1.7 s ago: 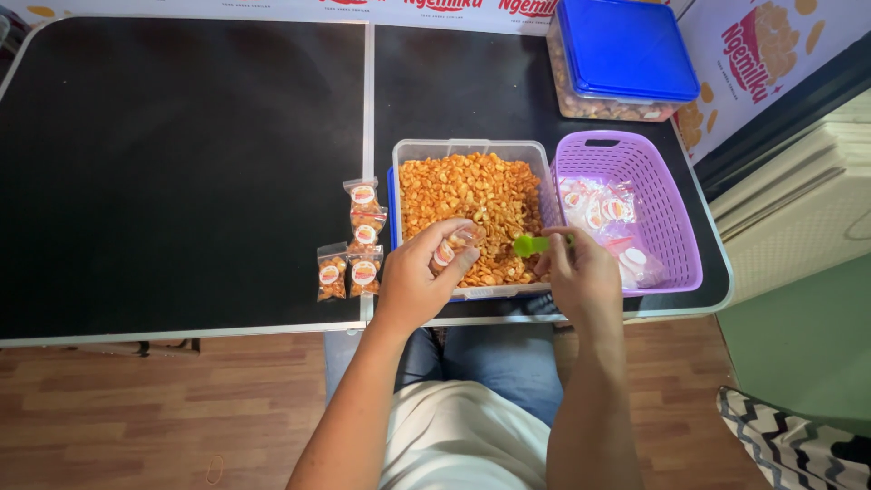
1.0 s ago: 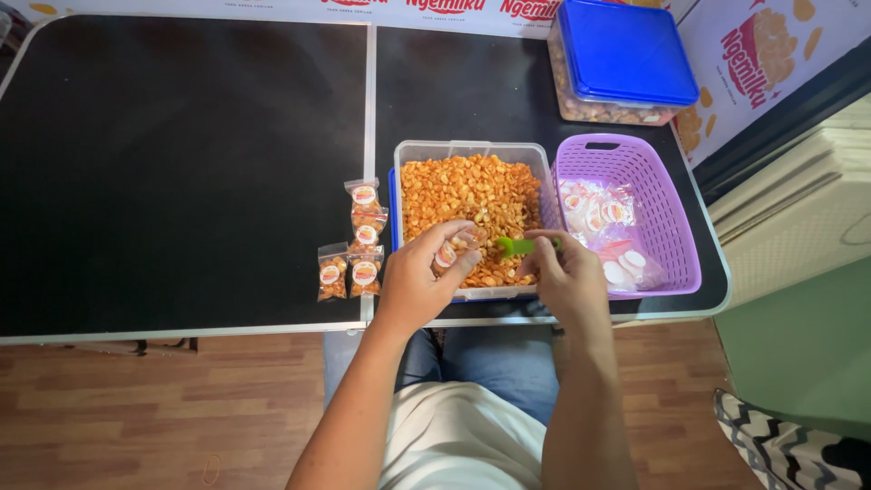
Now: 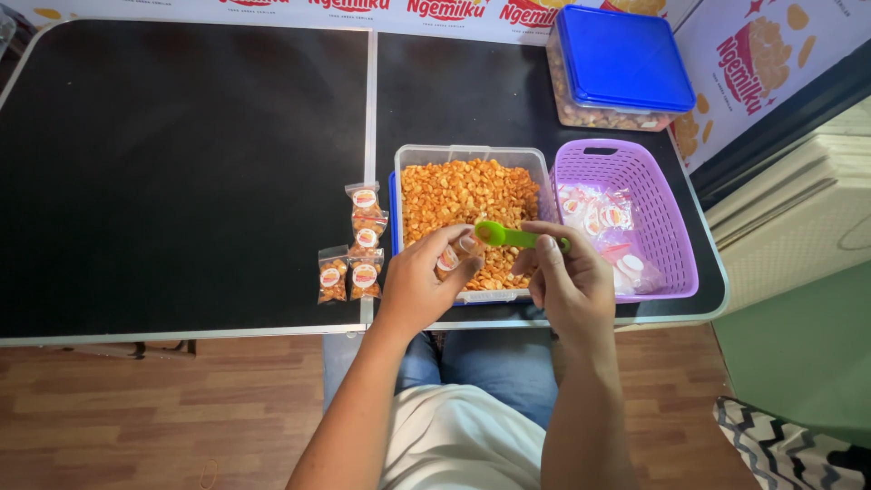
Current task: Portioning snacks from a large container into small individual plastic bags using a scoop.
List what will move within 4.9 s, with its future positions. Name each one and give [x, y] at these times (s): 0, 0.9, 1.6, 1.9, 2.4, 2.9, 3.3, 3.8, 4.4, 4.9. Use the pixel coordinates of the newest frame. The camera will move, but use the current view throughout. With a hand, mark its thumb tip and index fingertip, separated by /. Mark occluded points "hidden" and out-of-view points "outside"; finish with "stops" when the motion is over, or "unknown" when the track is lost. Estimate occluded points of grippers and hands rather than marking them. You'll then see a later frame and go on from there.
green plastic scoop: [514, 238] [506, 239] [548, 244] [528, 252] [540, 235] [530, 259] [532, 246] [532, 236] [508, 239] [504, 235]
right hand: [546, 238]/[526, 223] [523, 254]/[507, 237] [557, 238]/[550, 238] [538, 246]/[528, 243] [566, 238]/[551, 224] [542, 251]/[530, 249] [554, 244]/[536, 234] [567, 237]/[548, 223] [536, 244]/[518, 231] [533, 240]/[516, 225]

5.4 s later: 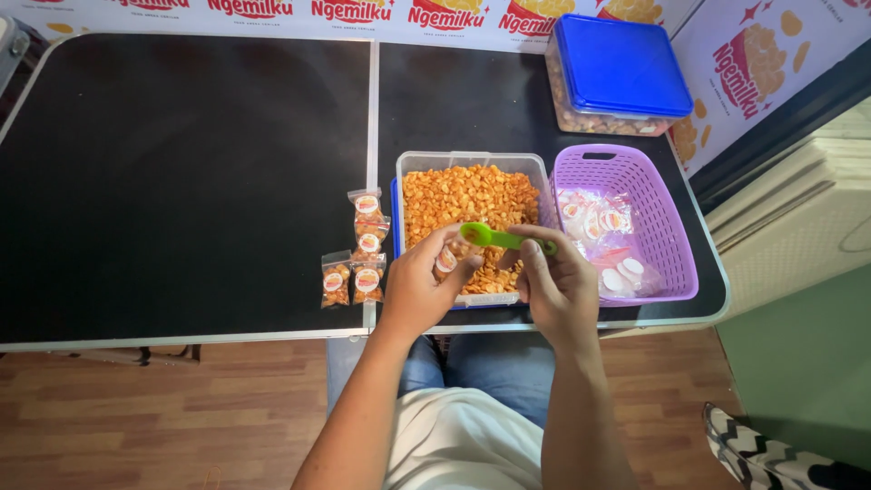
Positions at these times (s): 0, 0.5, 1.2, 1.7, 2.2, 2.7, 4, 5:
green plastic scoop: [499, 240] [503, 237] [506, 239] [541, 228] [526, 225] [500, 263] stops
small filled snack bag: [452, 257] [453, 255] [452, 256] [429, 247] [438, 256] [446, 244] [463, 262] [469, 266]
left hand: [479, 261]/[466, 228] [480, 259]/[463, 229] [478, 258]/[465, 228] [449, 245]/[451, 211] [440, 235]/[455, 208] [453, 232]/[443, 211] [462, 238]/[462, 229] [467, 247]/[469, 238]
right hand: [528, 245]/[511, 228] [524, 247]/[509, 229] [525, 253]/[511, 230] [560, 241]/[546, 224] [527, 250]/[524, 230] [555, 284]/[549, 250] [477, 235]/[472, 231] [477, 243]/[473, 243]

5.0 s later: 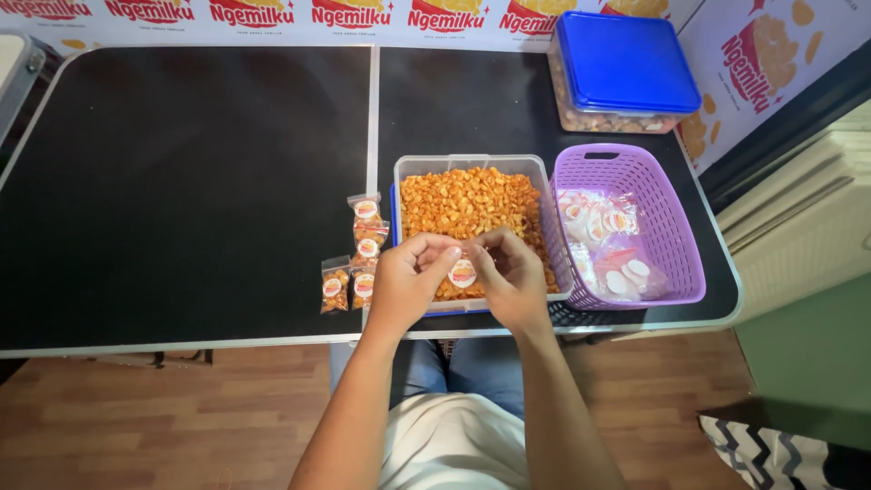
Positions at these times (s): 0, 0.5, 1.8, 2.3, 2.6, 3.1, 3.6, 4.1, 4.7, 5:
small filled snack bag: [463, 271] [465, 270] [462, 269] [459, 260] [457, 259] [361, 227] [329, 231] [330, 240] [343, 240] [343, 240]
left hand: [460, 252]/[462, 243] [460, 248]/[460, 238] [461, 247]/[466, 242] [469, 257]/[461, 232] [470, 264]/[464, 243] [389, 222]/[374, 210] [340, 237]/[321, 229] [341, 240]/[319, 236] [361, 208]/[349, 205] [361, 208]/[354, 200]
right hand: [471, 247]/[467, 248] [476, 241]/[470, 244] [476, 241]/[469, 242] [479, 239]/[474, 242] [475, 239]/[470, 241] [488, 232]/[486, 210] [480, 238]/[470, 223] stops

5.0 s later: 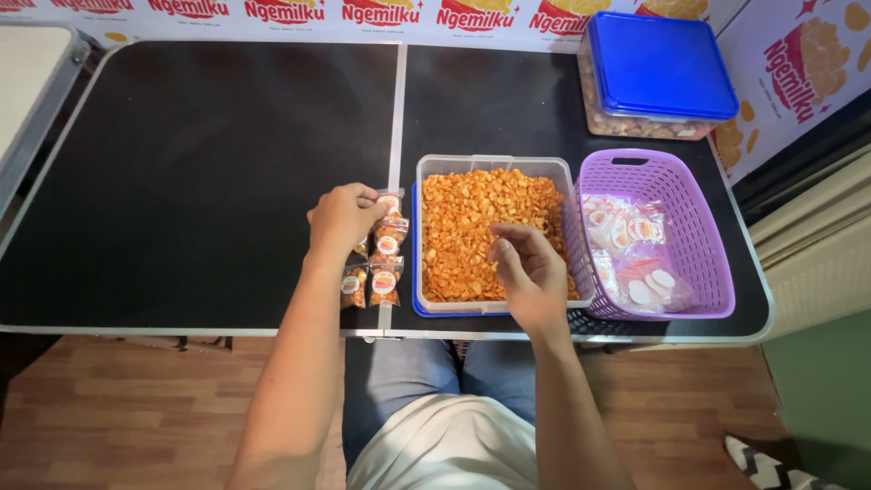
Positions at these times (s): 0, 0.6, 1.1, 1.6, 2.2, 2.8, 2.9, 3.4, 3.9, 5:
clear zip bag with round label: hidden hidden hidden [630, 273] [654, 237] [656, 236] [663, 228] [509, 286] [513, 243] [527, 244]
left hand: [385, 206]/[378, 197] [369, 189]/[360, 172] [480, 226]/[488, 248] [505, 242]/[513, 265] [500, 241]/[509, 262] [498, 239]/[508, 261] [496, 239]/[506, 261] [490, 236]/[502, 229] [492, 238]/[492, 226] [499, 244]/[497, 233]
right hand: [502, 242]/[491, 228] [584, 238]/[575, 221] [634, 246]/[660, 228] [634, 278]/[650, 276] [659, 228]/[665, 217] [659, 220]/[661, 227] [669, 213]/[667, 211] [506, 259]/[506, 255] [530, 234]/[552, 214] [503, 252]/[512, 243]

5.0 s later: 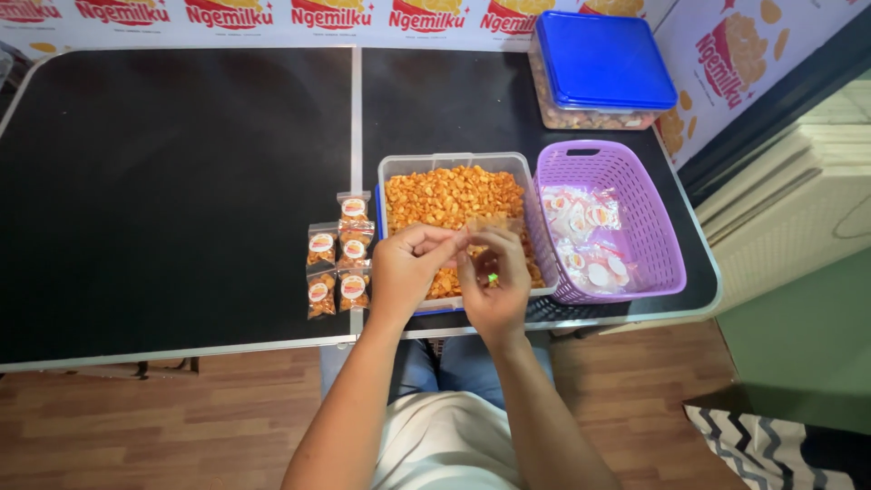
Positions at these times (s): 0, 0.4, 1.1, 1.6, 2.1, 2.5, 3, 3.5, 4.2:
green plastic scoop: [491, 279] [491, 279] [491, 279] [491, 279] [491, 279] [491, 279] [491, 279] [491, 279] [493, 260]
clear zip bag with round label: [487, 237] [487, 219] [450, 224] [445, 228] [464, 236] [467, 246] [464, 252] [457, 254] [448, 241]
left hand: [461, 239]/[458, 229] [461, 240]/[466, 226] [462, 242]/[463, 231] [466, 246]/[465, 237] [473, 252]/[470, 242] [485, 258]/[479, 214] [491, 270]/[480, 222] [485, 263]/[471, 222] [477, 253]/[452, 212]
right hand: [465, 247]/[473, 236] [471, 247]/[478, 230] [462, 251]/[471, 233] [480, 237]/[478, 232] [494, 231]/[493, 229] [478, 243]/[478, 250] [484, 242]/[483, 251] [480, 239]/[478, 252] [506, 259]/[502, 253]

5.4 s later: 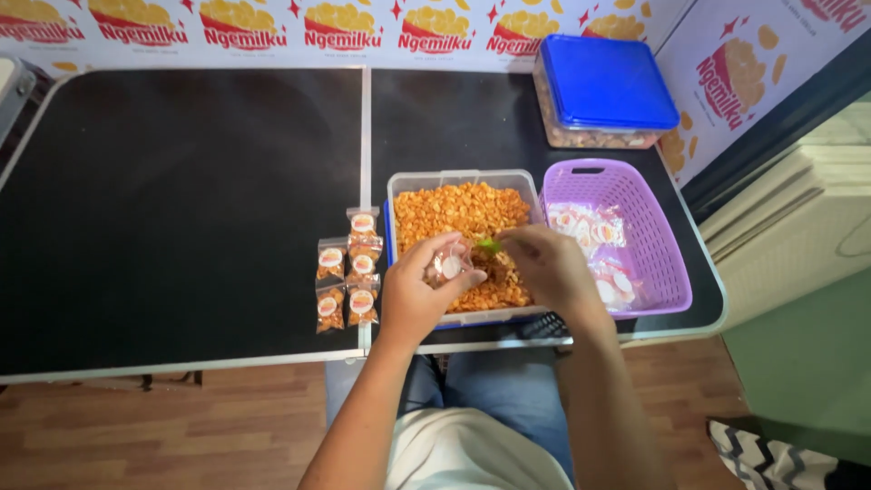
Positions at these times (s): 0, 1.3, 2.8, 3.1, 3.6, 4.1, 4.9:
green plastic scoop: [498, 245] [531, 256] [481, 260] [469, 260] [466, 281] [470, 289] [475, 272]
clear zip bag with round label: [449, 263] [455, 270] [456, 273] [446, 271] [446, 283] [447, 293] [457, 285]
left hand: [484, 274]/[458, 235] [481, 283]/[469, 245] [489, 288]/[469, 234] [483, 271]/[466, 238] [483, 281]/[474, 265] [484, 291]/[474, 271] [490, 280]/[473, 239]
right hand: [501, 244]/[499, 235] [560, 247]/[545, 239] [502, 252]/[488, 241] [491, 264]/[475, 252] [485, 275]/[469, 263] [492, 281]/[475, 272] [494, 272]/[480, 264]

